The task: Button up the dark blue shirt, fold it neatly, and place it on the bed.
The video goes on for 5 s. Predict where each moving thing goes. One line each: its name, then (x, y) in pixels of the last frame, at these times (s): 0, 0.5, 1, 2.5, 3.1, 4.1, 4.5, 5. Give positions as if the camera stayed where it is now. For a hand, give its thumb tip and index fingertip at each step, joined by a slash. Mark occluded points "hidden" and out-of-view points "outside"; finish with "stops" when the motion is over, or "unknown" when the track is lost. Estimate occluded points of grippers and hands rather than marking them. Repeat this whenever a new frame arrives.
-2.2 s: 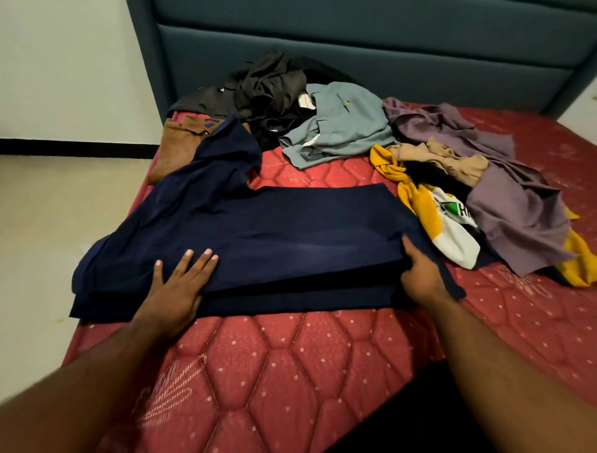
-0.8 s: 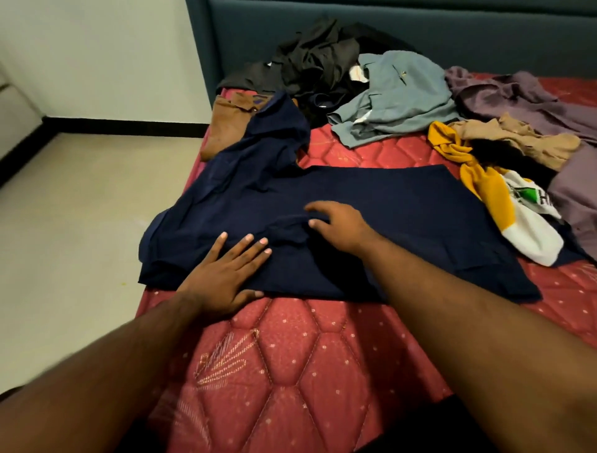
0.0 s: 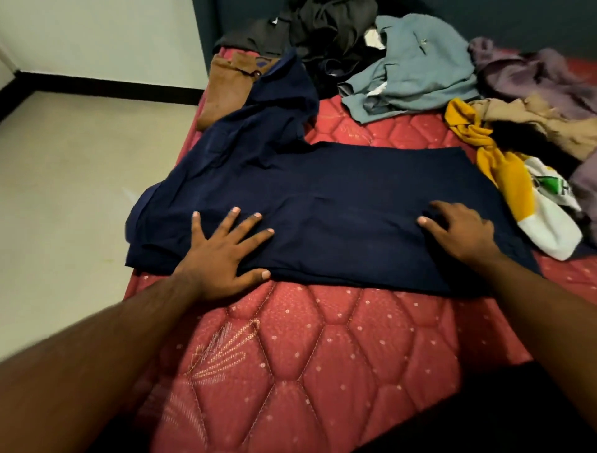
dark blue button-up shirt: (303, 207) (309, 202) (312, 202) (319, 200) (316, 206) stops
left hand: (270, 270)/(274, 227) (335, 280)/(338, 241) (332, 277)/(335, 243) (375, 278)/(384, 253) (387, 247)/(392, 222) (309, 228)/(294, 195) (233, 247)/(211, 213) (245, 226)/(261, 199)
right hand: (419, 221)/(430, 210) (482, 251)/(517, 254) (494, 248)/(526, 255) (526, 226)/(534, 243) (414, 219)/(420, 207) (396, 242)/(410, 209) (325, 248)/(337, 209) (238, 250)/(251, 209)

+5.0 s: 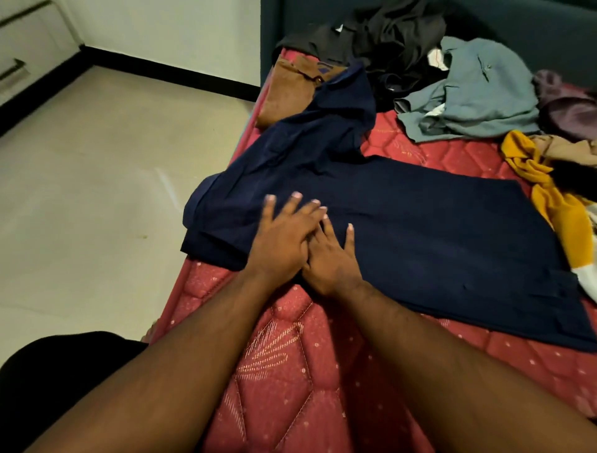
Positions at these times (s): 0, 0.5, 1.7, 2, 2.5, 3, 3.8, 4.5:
dark blue button-up shirt: (364, 224) (364, 224) (382, 218) (378, 225) (372, 270) (378, 298) (365, 294) (360, 298)
left hand: (301, 231)/(318, 205) (351, 240)/(372, 208) (335, 260)/(331, 247) (257, 272)/(270, 244) (240, 333)/(250, 296) (302, 315)/(301, 293) (352, 216)/(340, 189) (356, 225)/(360, 208)
right hand: (291, 252)/(304, 213) (480, 276)/(510, 251) (467, 316)/(471, 279) (493, 321)/(485, 281) (501, 369)/(490, 347) (480, 400)/(490, 362) (505, 257)/(524, 242) (524, 275)/(516, 259)

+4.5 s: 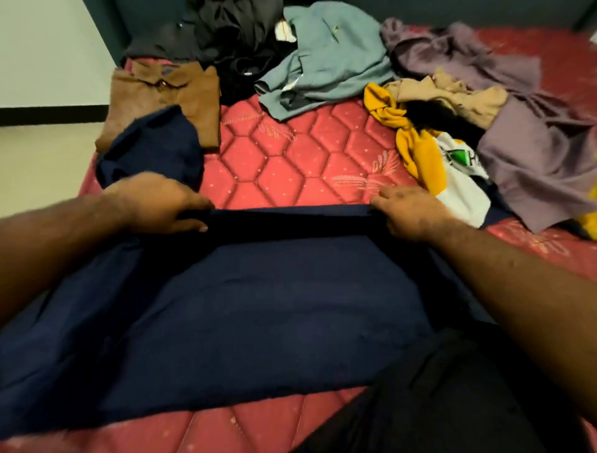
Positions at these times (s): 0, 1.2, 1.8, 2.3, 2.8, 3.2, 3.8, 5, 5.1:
dark blue button-up shirt: (247, 294) (223, 345) (144, 363) (78, 374) (172, 365) (212, 357) (205, 354) (216, 333) (216, 333)
left hand: (209, 226)/(217, 206) (170, 312)/(156, 284) (47, 378)/(86, 362) (52, 294)/(49, 311) (56, 303)/(47, 321) (64, 286)/(35, 291) (206, 281)/(207, 257) (299, 278)/(290, 241) (301, 279)/(291, 242)
right hand: (388, 219)/(381, 206) (380, 301)/(385, 281) (170, 241)/(129, 179) outside/(67, 410) (96, 401)/(119, 393) (146, 304)/(161, 290) (217, 316)/(235, 260) (380, 234)/(413, 213) (319, 258)/(344, 229)

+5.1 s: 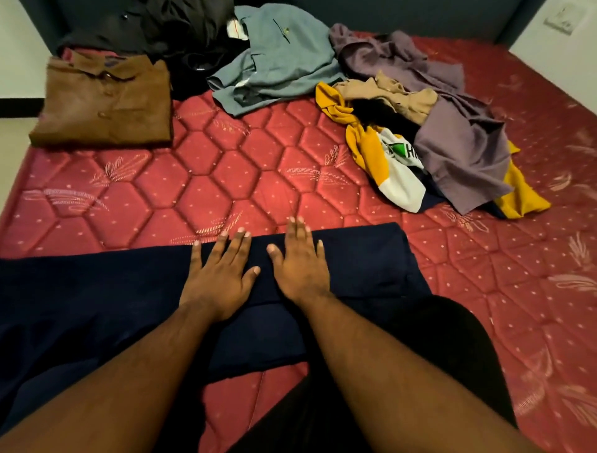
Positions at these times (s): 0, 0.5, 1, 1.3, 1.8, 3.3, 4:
dark blue button-up shirt: (173, 299) (173, 299) (173, 299) (173, 299) (173, 299) (180, 347) (196, 330)
left hand: (257, 264)/(246, 231) (246, 266)/(238, 234) (167, 265)/(148, 233) (35, 273)/outside (102, 277)/(92, 239) (66, 384)/(71, 334) (120, 303)/(123, 308)
right hand: (274, 245)/(296, 216) (276, 246)/(289, 217) (200, 269)/(202, 235) (195, 266)/(208, 230) (250, 265)/(268, 226) (269, 297)/(254, 302) (330, 281)/(327, 272)

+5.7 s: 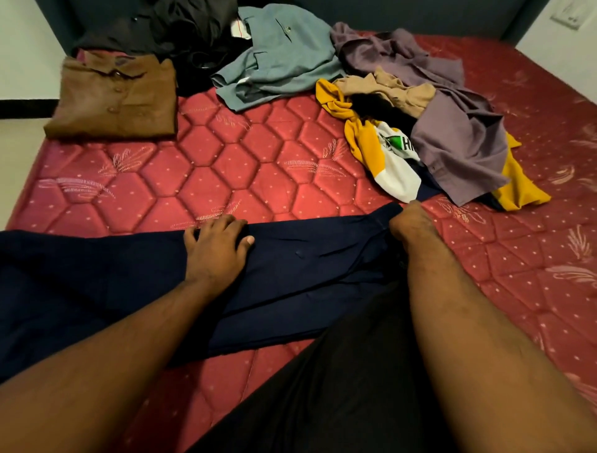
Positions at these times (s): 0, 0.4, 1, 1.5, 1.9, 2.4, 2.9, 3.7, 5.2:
dark blue button-up shirt: (177, 290) (168, 291) (198, 291) (201, 290) (201, 293) (177, 295) (188, 293) (193, 284) (178, 280)
left hand: (248, 236)/(243, 221) (247, 243)/(237, 217) (65, 247)/(54, 243) (69, 241)/(38, 249) (204, 257)/(202, 237) (262, 254)/(245, 221) (322, 275)/(301, 235) (305, 199)/(318, 212) (326, 241)/(303, 203)

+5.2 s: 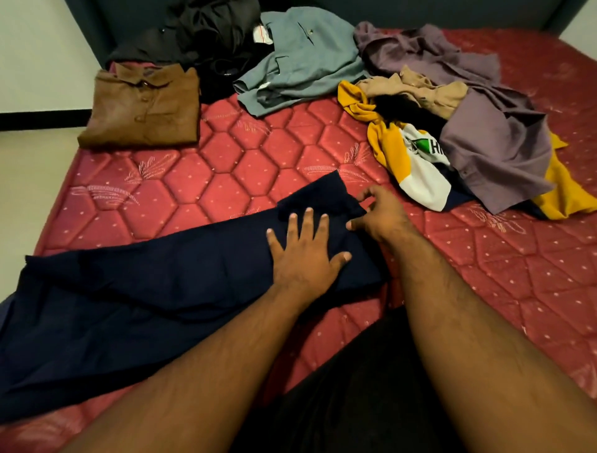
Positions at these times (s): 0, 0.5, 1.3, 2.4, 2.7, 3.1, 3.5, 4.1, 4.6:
dark blue button-up shirt: (196, 290) (193, 290) (171, 295) (99, 315) (81, 326) (81, 326) (81, 326) (69, 340) (37, 294)
left hand: (346, 251)/(323, 211) (342, 263)/(305, 223) (262, 264)/(270, 227) (30, 342)/(28, 298) (89, 282)/(84, 246) (98, 289)/(69, 263) (35, 299)/outside outside outside
right hand: (347, 231)/(355, 204) (321, 223)/(322, 199) (318, 235)/(329, 215) (90, 358)/(119, 299) (75, 329)/(105, 286) (184, 266)/(208, 234) (136, 301)/(163, 255) (42, 353)/(36, 322) (84, 143)/(57, 180)

